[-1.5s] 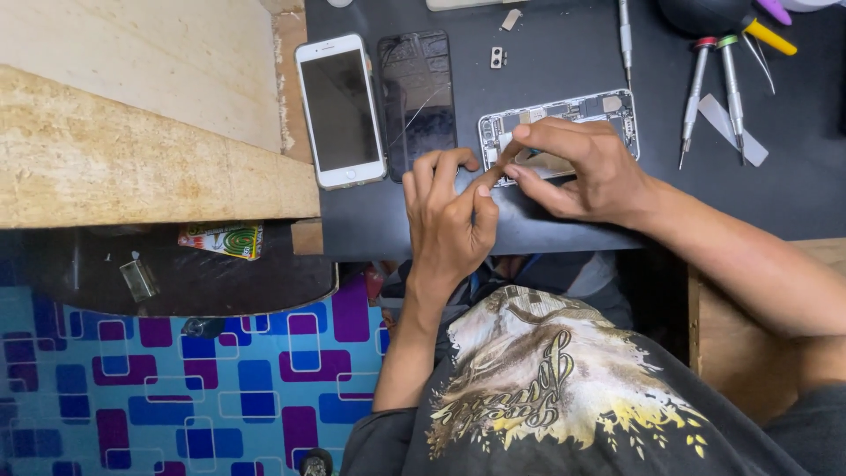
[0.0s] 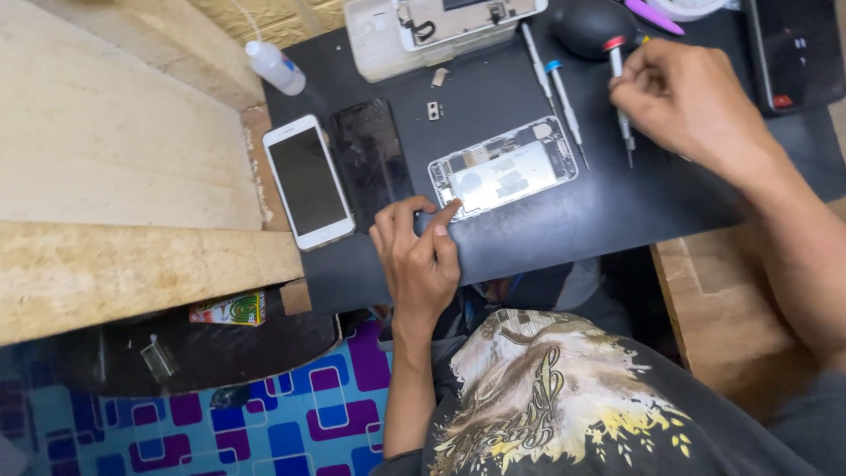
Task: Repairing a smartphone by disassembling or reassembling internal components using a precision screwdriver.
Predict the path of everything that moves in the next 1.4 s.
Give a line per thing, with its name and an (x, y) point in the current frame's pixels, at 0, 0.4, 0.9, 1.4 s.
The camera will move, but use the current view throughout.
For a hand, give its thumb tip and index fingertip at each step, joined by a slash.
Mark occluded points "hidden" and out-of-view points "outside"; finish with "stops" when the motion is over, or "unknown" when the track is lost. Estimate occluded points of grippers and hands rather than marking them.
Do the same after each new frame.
red-capped precision screwdriver: (621, 102) (443, 57) (409, 64) (408, 62)
right hand: (619, 88)/(626, 96) (441, 84)/(465, 24) (411, 88)/(415, 26) (410, 88)/(416, 26)

